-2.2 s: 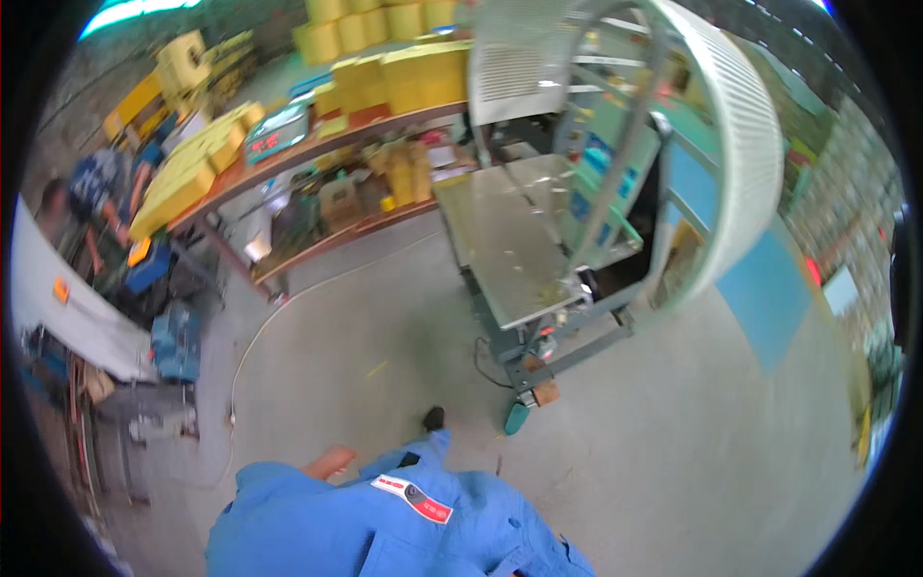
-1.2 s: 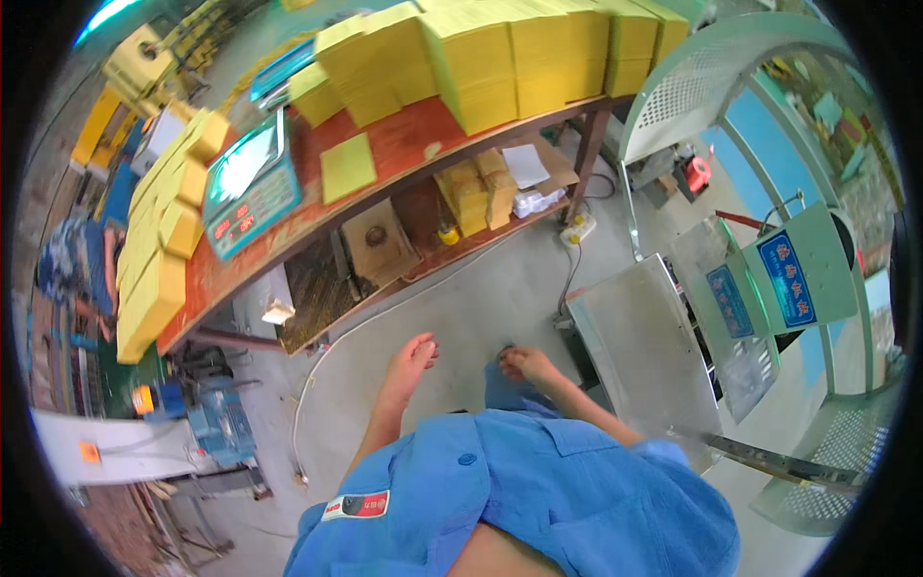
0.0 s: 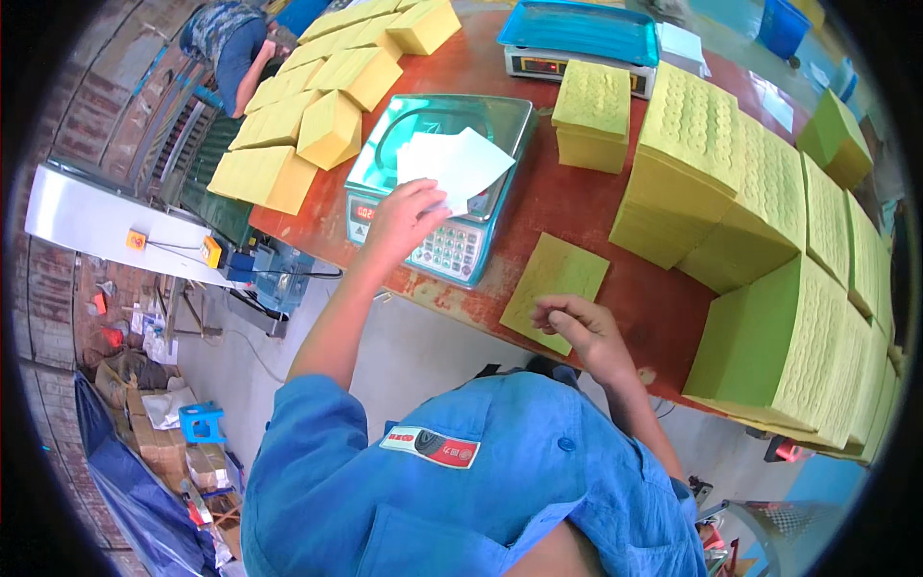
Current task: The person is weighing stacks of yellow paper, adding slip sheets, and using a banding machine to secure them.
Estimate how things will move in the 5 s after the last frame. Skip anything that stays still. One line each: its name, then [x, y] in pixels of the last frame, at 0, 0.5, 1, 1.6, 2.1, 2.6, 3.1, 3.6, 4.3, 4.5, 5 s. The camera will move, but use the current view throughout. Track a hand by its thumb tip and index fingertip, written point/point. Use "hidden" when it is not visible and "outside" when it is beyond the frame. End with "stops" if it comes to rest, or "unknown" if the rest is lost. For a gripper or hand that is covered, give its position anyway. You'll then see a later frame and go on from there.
white slip sheet: [469, 166] [450, 158] [411, 150] [443, 171] [440, 177] [436, 190] [437, 194] [440, 197] [440, 198] [439, 199] [449, 184]
white slip sheet: [469, 166] [455, 155] [414, 154] [459, 169] [445, 175] [443, 185] [444, 188] [447, 190] [447, 192] [447, 193] [457, 183]
left hand: [443, 215]/[440, 191] [413, 196]/[423, 190] [410, 169]/[419, 178] [441, 169]/[441, 180] [437, 163]/[442, 178] [441, 162]/[442, 177] [445, 165]/[443, 180] [449, 167]/[445, 181] [446, 166]/[446, 179] [446, 167]/[446, 181] [451, 168]/[452, 178]
right hand: [555, 316]/[540, 306] [457, 200]/[460, 178] [411, 198]/[430, 165] [470, 179]/[471, 154] [454, 187]/[459, 176] [452, 180]/[456, 180] [450, 180]/[457, 187] [455, 180]/[458, 188] [455, 177]/[458, 187] [453, 180]/[456, 188] [460, 193]/[471, 205]

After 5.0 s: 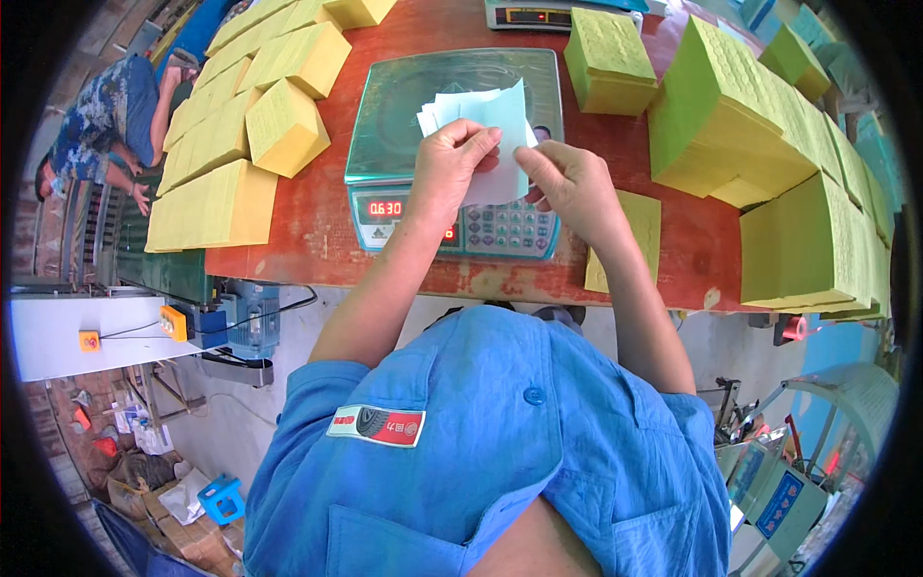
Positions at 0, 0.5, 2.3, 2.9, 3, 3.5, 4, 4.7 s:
white slip sheet: [498, 151] [497, 149] [489, 158] [482, 120] [480, 120] [482, 148] [485, 157] [438, 157]
white slip sheet: [508, 149] [507, 149] [521, 157] [491, 147] [488, 150] [496, 163] [512, 146] [564, 139]
left hand: [498, 132]/[496, 143] [494, 130]/[494, 144] [474, 135]/[488, 127] [487, 130]/[489, 142] [487, 132]/[487, 142] [487, 129]/[489, 139] [488, 142]/[492, 144] [384, 164]/[350, 75]
right hand: [523, 158]/[526, 171] [516, 165]/[526, 170] [555, 184]/[559, 190] [495, 178]/[504, 163] [495, 174]/[501, 164] [505, 167]/[508, 162] [529, 140]/[535, 133] [607, 157]/[618, 174]

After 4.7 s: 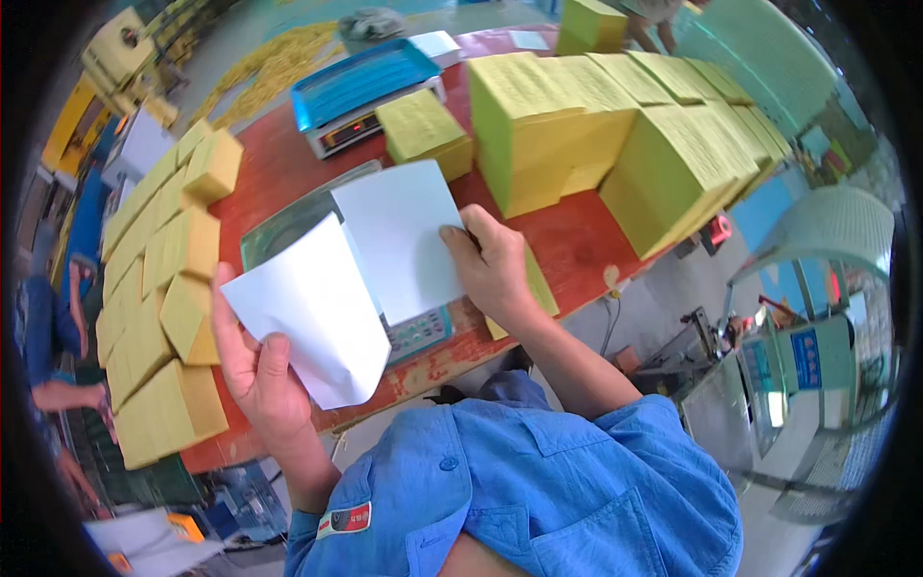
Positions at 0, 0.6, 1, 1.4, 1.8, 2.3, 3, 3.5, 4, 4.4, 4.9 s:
tall stack of yellow paper: [663, 180] [663, 180] [663, 180] [663, 180] [663, 180] [663, 180] [661, 190] [620, 202] [628, 239] [626, 220] [668, 323]
white slip sheet: [314, 310] [668, 164] [652, 143] [672, 139] [663, 144] [658, 143] [692, 152] [669, 158] [703, 213] [678, 172] [675, 298]
white slip sheet: [404, 238] [624, 286] [640, 283] [631, 284] [632, 284] [627, 287] [652, 257] [648, 259] [663, 286] [669, 272] [719, 376]
left hand: [280, 334]/[225, 274] [659, 132]/[647, 119] [633, 122]/[627, 107] [652, 114]/[650, 107] [642, 123]/[642, 119] [641, 122]/[638, 120] [704, 153]/[697, 128] [683, 165]/[660, 117] [710, 230]/[703, 171] [683, 170]/[668, 131] [679, 305]/[688, 261]
right hand: [443, 232]/[459, 239] [644, 286]/[644, 295] [661, 282]/[660, 289] [651, 282]/[655, 291] [651, 281]/[655, 290] [645, 284]/[649, 292] [672, 264]/[666, 258] [669, 267]/[665, 260] [674, 286]/[655, 263] [676, 279]/[663, 266] [720, 382]/[714, 377]

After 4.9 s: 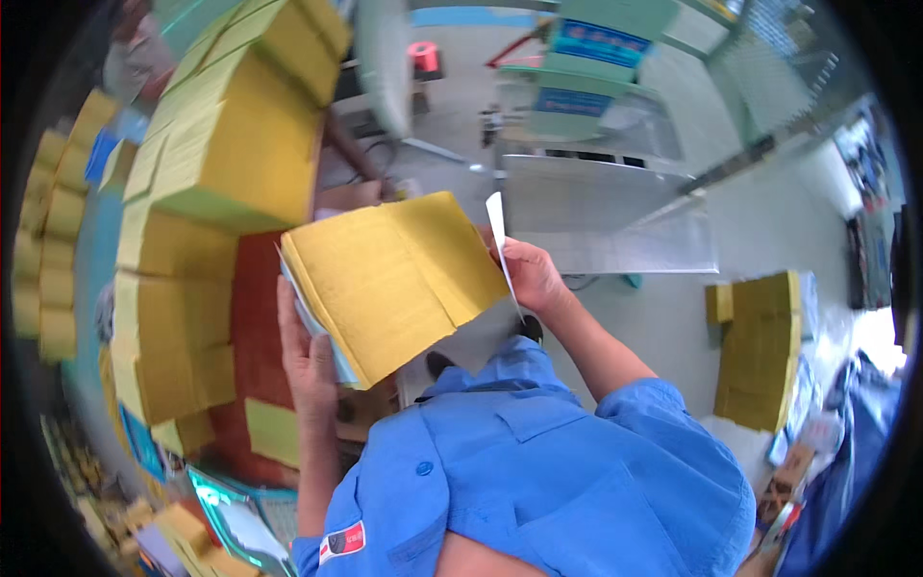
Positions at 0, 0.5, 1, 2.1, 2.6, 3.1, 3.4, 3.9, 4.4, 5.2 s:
tall stack of yellow paper: [392, 281] [624, 230] [623, 231] [634, 229] [639, 217] [657, 195] [658, 192] [648, 192] [659, 192] [647, 209]
white slip sheet: [317, 329] [559, 237] [562, 232] hidden hidden hidden hidden hidden hidden hidden
white slip sheet: [500, 242] [690, 220] [669, 236] [694, 254] hidden hidden hidden hidden hidden hidden
left hand: [326, 330]/[289, 281] [572, 260]/[560, 232] [567, 227]/[564, 225] [579, 223]/[567, 227] [593, 219]/[577, 216] [632, 233]/[613, 193] [633, 225]/[617, 197] [635, 229]/[617, 205] [636, 225]/[621, 202] [603, 192]/[596, 214]
right hand: [509, 246]/[498, 249] [696, 235]/[681, 226] [672, 240]/[660, 234] [687, 214]/[670, 215] [689, 202]/[671, 201] [701, 200]/[699, 193] [732, 212]/[734, 204] [697, 160]/[706, 125] [730, 225]/[729, 208] [693, 208]/[684, 213]

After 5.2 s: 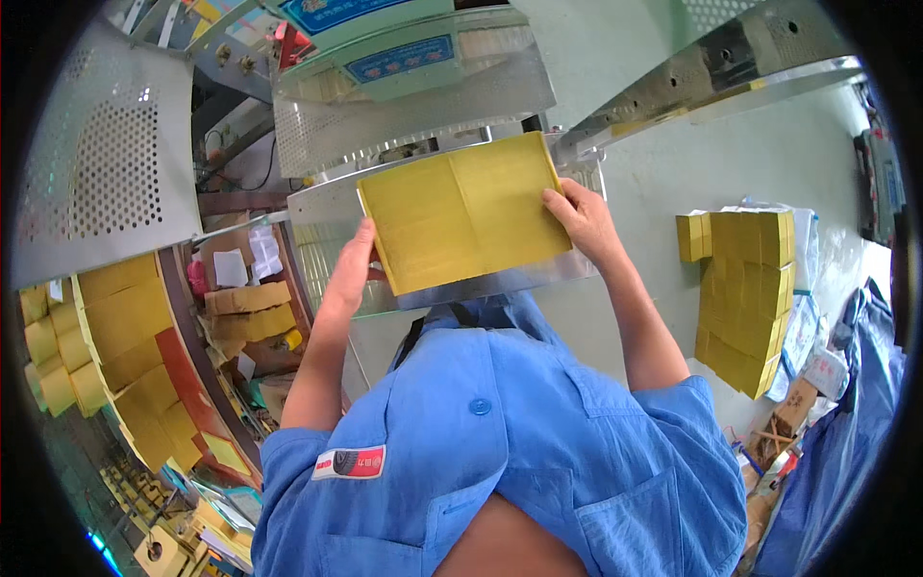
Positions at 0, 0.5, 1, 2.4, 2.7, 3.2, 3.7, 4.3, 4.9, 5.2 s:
tall stack of yellow paper: [464, 212] [461, 212] [468, 159] [467, 134] [472, 133] [457, 139] [437, 178] [456, 239] [676, 334] [697, 331]
left hand: [372, 224]/[397, 233] [366, 223]/[388, 213] [368, 162]/[394, 142] [404, 143]/[417, 132] [419, 136]/[432, 127] [394, 147]/[410, 136] [312, 197]/[340, 199] [420, 212]/[437, 203] [699, 294]/[692, 297] [729, 307]/[714, 298]
right hand: [547, 194]/[547, 193] [554, 187]/[543, 183] [559, 138]/[534, 115] [547, 115]/[525, 113] [550, 115]/[528, 112] [543, 122]/[527, 110] [533, 151]/[530, 149] [517, 217]/[509, 204] [700, 359]/[699, 347] [715, 361]/[714, 351]

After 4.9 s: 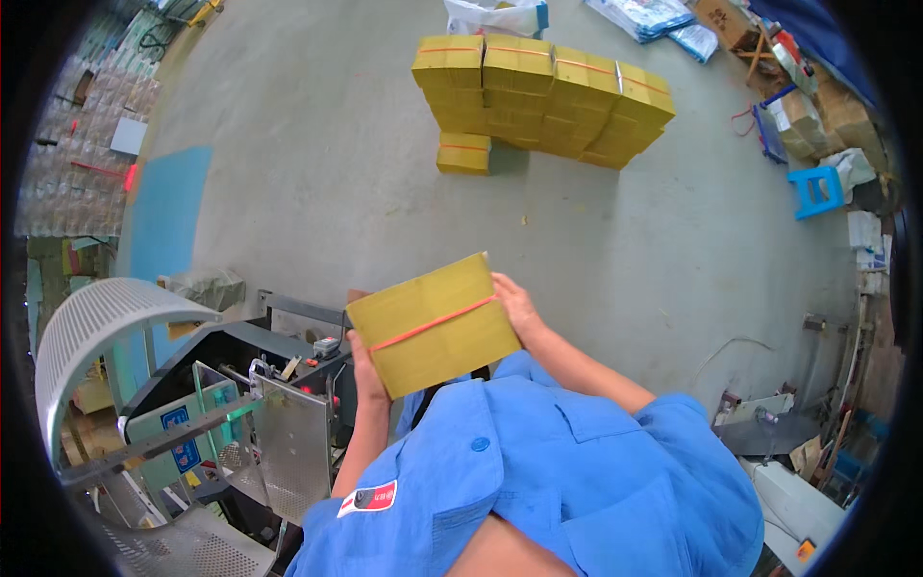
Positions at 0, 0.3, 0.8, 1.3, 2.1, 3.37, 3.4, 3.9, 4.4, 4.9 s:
tall stack of yellow paper: [434, 323] [493, 242] [529, 192] [511, 175] [506, 121] hidden hidden hidden hidden hidden
white slip sheet: hidden [429, 225] [492, 176] [484, 167] [483, 119] hidden hidden hidden hidden hidden
left hand: [350, 333]/[377, 316] [441, 221]/[445, 224] [507, 165]/[501, 168] [497, 173]/[487, 175] [410, 231]/[411, 238] outside outside outside outside outside
right hand: [489, 284]/[477, 278] [541, 220]/[530, 217] [563, 172]/[556, 175] [537, 166]/[541, 172] [504, 190]/[500, 188] [438, 561]/[448, 560] [432, 565]/[442, 564] outside outside outside

